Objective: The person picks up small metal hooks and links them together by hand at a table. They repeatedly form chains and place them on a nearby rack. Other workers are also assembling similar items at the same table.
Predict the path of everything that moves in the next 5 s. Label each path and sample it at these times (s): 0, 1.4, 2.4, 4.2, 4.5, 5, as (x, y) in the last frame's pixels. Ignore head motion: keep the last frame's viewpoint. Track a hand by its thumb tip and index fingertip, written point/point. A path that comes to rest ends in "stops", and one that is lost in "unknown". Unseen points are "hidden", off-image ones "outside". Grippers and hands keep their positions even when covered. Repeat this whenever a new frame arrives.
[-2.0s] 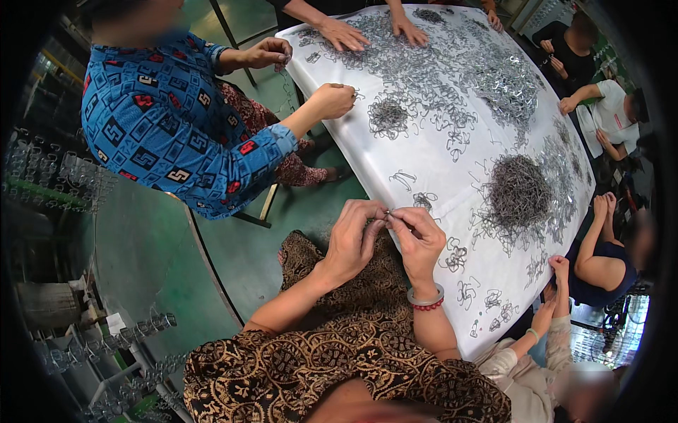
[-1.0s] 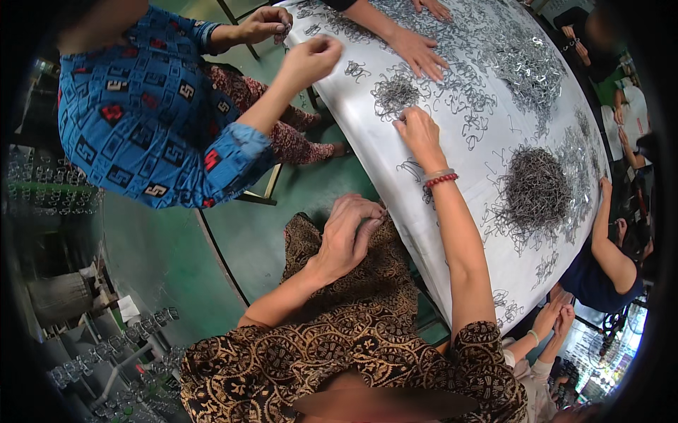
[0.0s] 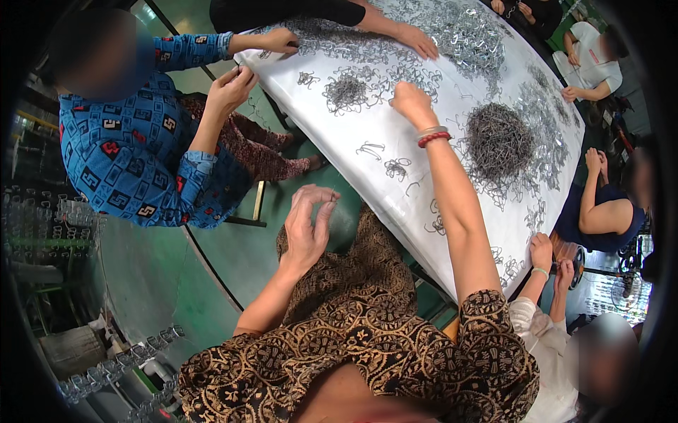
chain of linked metal hooks: (336, 203) (333, 209) (344, 209) (340, 190) (351, 190) (346, 178)
small silver metal hook: (390, 102) (470, 204) hidden hidden hidden hidden
thin dark wire hook: hidden hidden hidden hidden (349, 129) (344, 145)
left hand: (328, 199)/(328, 199) (315, 195)/(314, 194) (338, 210)/(335, 206) (320, 99)/(318, 91) (349, 148)/(347, 143) (344, 161)/(341, 154)
right hand: (391, 101)/(397, 98) (475, 212)/(479, 199) (414, 108)/(407, 104) (350, 189)/(355, 174) (365, 180)/(370, 167) (361, 173)/(365, 158)

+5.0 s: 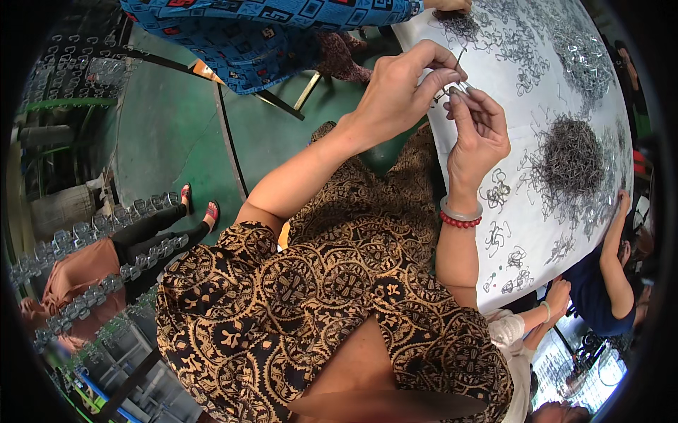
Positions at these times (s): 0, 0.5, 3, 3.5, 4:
chain of linked metal hooks: (441, 96) (246, 54) hidden hidden hidden
left hand: (451, 75)/(451, 67) outside unknown
right hand: (457, 100)/(469, 87) (430, 63)/(424, 55) (443, 81)/(437, 76) (373, 150)/(366, 142) (488, 226)/(488, 213)

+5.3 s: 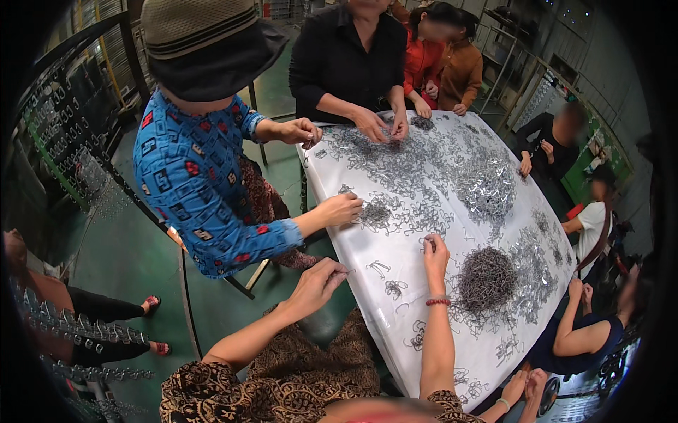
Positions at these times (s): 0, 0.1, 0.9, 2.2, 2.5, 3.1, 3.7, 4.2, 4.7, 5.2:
chain of linked metal hooks: (350, 272) (350, 274) (367, 299) (359, 287) (378, 286) (390, 289) (373, 298) (364, 297) (361, 297) (354, 298)
small silver metal hook: (423, 242) (409, 256) hidden hidden hidden hidden hidden hidden hidden hidden
thin dark wire hook: hidden hidden hidden hidden hidden hidden (365, 241) (368, 284) hidden hidden
left hand: (343, 277)/(343, 271) (345, 281)/(345, 275) (362, 296)/(364, 292) (351, 287)/(354, 284) (371, 289)/(372, 282) (377, 228)/(377, 226) (365, 236)/(365, 235) (362, 293)/(364, 286) (359, 293)/(362, 287) (347, 293)/(347, 289)
right hand: (426, 244)/(425, 240) (413, 257)/(411, 251) (371, 302)/(377, 280) (393, 275)/(402, 253) (386, 285)/(406, 264) (392, 292)/(408, 275) (375, 302)/(392, 284) (364, 302)/(381, 283) (360, 301)/(371, 287) (434, 251)/(431, 250)

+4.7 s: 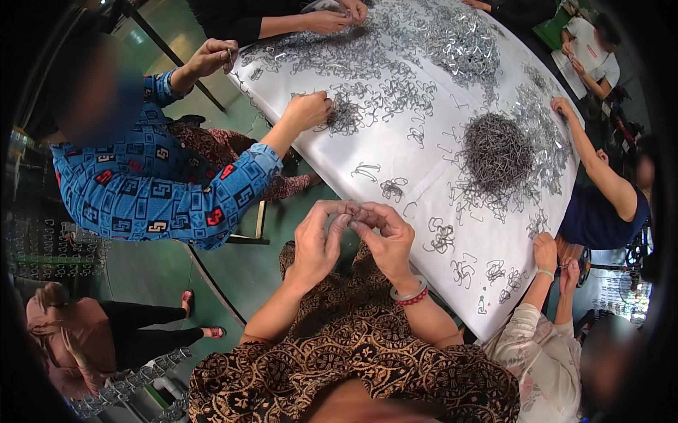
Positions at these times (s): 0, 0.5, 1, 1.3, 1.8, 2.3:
chain of linked metal hooks: (351, 220) (343, 224) (337, 230) (347, 225) stops
small silver metal hook: hidden (415, 135) (400, 135) (353, 215) hidden hidden
left hand: (346, 216)/(346, 209) (332, 221)/(330, 217) (328, 229)/(330, 224) (344, 228)/(341, 221) (328, 210)/(325, 194) (312, 135)/(314, 128)
right hand: (353, 223)/(359, 203) (425, 131)/(422, 131) (407, 138)/(404, 136) (359, 212)/(344, 185) (352, 223)/(349, 210) (351, 220)/(344, 209)

